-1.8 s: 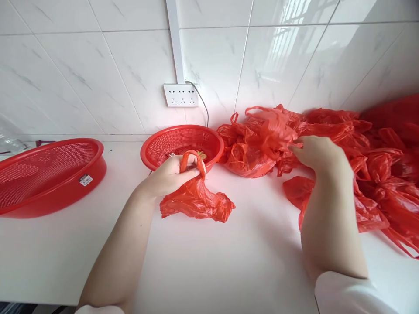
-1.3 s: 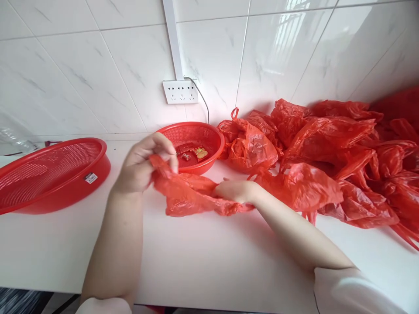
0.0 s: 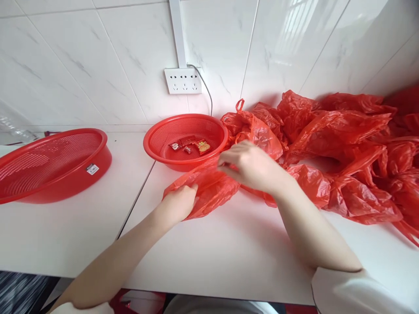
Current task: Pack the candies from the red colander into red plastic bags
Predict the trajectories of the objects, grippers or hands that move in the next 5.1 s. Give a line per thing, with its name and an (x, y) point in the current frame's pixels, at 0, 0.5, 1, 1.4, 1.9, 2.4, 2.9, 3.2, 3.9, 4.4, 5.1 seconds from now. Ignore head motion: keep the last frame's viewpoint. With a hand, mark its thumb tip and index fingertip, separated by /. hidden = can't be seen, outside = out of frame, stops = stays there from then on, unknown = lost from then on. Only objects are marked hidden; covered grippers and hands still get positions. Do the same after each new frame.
red plastic bag: (208, 189) (198, 194) (199, 191) (197, 192) (196, 195) (200, 201) stops
round red colander: (186, 141) (186, 141) (186, 141) (186, 141) (183, 140) (188, 139) (198, 135) (196, 137) (192, 137) stops
small red wrapped candy: (188, 150) (188, 150) (188, 150) (188, 150) (188, 150) (188, 150) (197, 164) (204, 175) (212, 202) stops
dark brown wrapped candy: (175, 147) (175, 147) (175, 147) (175, 147) (175, 147) (175, 147) (175, 147) (175, 147) (175, 147) (197, 182) (205, 187)
left hand: (199, 201)/(195, 198) (189, 206)/(188, 184) (180, 169)/(184, 178) (163, 157)/(187, 170) (179, 166)/(186, 164) (185, 183)/(190, 180) (190, 187)/(197, 180) (188, 185)/(195, 179) (190, 185)/(197, 179) (189, 185)/(196, 181) (186, 184)/(196, 179)
right hand: (222, 167)/(219, 171) (234, 195)/(225, 195) (219, 187)/(216, 190) (218, 195)/(203, 184) (224, 194)/(218, 193) unknown

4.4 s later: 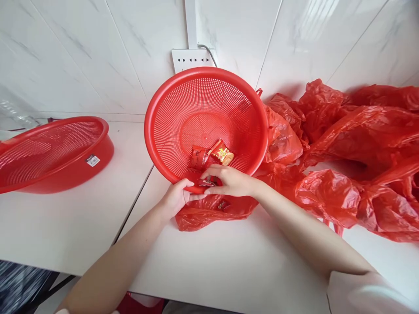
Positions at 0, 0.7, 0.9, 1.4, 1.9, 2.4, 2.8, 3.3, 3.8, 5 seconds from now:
dark brown wrapped candy: (206, 182) (215, 188) (220, 207) stops
gold and red candy packet: (222, 154) (222, 154) (222, 154) (219, 154) (216, 165) (218, 166) (219, 167) (220, 161) (228, 145) (210, 156)
left hand: (195, 184)/(203, 179) (193, 182)/(204, 177) (194, 183)/(202, 180) (205, 189)/(209, 185) (196, 184)/(201, 181) (197, 185)/(202, 181) (196, 185)/(202, 181) stops
right hand: (207, 191)/(202, 180) (215, 185)/(213, 184) (214, 179)/(213, 183) (219, 167)/(226, 154) (215, 162)/(208, 162) (214, 162)/(209, 163) (215, 164)/(209, 163) (219, 152)/(211, 156) (237, 141)/(230, 140) (216, 162)/(217, 151)

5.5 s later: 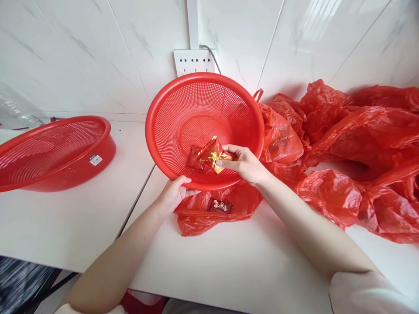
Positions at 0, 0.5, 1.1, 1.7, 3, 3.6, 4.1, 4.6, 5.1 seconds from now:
round red colander: (204, 132) (187, 117) (227, 123) (220, 124) (215, 127) (215, 127) (173, 110) (182, 118) (172, 134)
gold and red candy packet: (215, 155) (219, 209) stops
red and white candy packet: (196, 157) (196, 157) (210, 158) (213, 158) (225, 148) (229, 150) (219, 182) (200, 189) (200, 189)
left hand: (192, 179)/(196, 174) (187, 173)/(192, 170) (214, 193)/(219, 186) (206, 187)/(210, 179) (201, 185)/(205, 178) (201, 184)/(205, 177) (177, 168)/(181, 165) (162, 163)/(167, 159) (157, 162)/(161, 160)
right hand: (217, 164)/(215, 153) (216, 189)/(209, 188) (206, 169)/(220, 159) (216, 152)/(210, 154) (216, 154)/(215, 158) (217, 158)/(214, 154) (223, 187)/(219, 185) (227, 171)/(212, 150) (226, 174)/(214, 152)

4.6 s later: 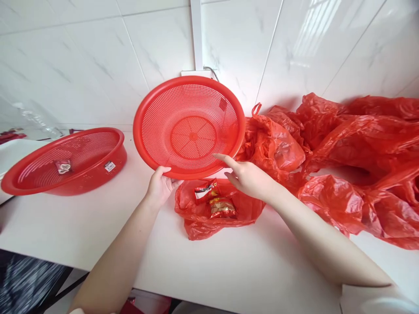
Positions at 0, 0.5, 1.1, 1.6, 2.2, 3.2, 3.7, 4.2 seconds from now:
red plastic bag: (216, 209) (216, 209) (216, 209) (219, 204) (244, 181) (248, 175) (228, 184) (225, 178)
round red colander: (190, 128) (181, 142) (171, 138) stops
left hand: (172, 168)/(176, 164) (166, 167)/(170, 165) (169, 182)/(160, 193) (180, 189)/(175, 196) (205, 154)/(190, 167) (184, 128)/(173, 140) (239, 177)/(227, 144) (234, 166)/(233, 158)
right hand: (230, 174)/(216, 156) (230, 178)/(218, 158) (244, 180)/(237, 174) (258, 167)/(251, 164) (303, 101)/(290, 101) (329, 87)/(314, 80) (228, 144)/(228, 146) (256, 136)/(242, 132)

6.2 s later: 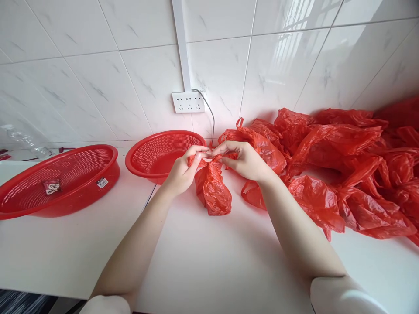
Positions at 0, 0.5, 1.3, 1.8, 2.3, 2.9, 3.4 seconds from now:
red plastic bag: (213, 188) (215, 182) (221, 201) (289, 162) hidden hidden hidden
red plastic bag: (306, 201) (306, 201) (306, 201) (306, 201) (306, 201) (306, 201) (276, 212)
left hand: (204, 155)/(211, 151) (195, 154)/(194, 172) (197, 168)/(195, 164) (206, 165)/(204, 165) (214, 173)/(210, 174) (213, 179)/(212, 180) (227, 201)/(230, 202)
right hand: (219, 160)/(211, 157) (235, 150)/(225, 151) (214, 184)/(219, 174) (328, 151)/(297, 138) unknown

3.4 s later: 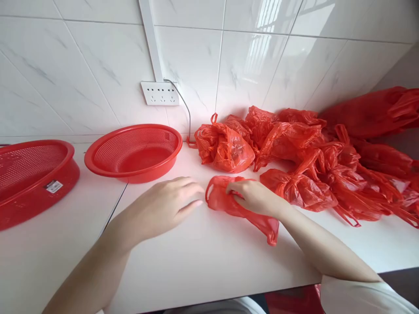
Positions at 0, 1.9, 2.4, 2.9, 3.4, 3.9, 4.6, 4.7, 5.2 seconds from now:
red plastic bag: (239, 203) (189, 190) (192, 198) (188, 196) (184, 194) (180, 203) (178, 197) (175, 197) (181, 201)
right hand: (240, 194)/(231, 198) (222, 182)/(228, 185) unknown

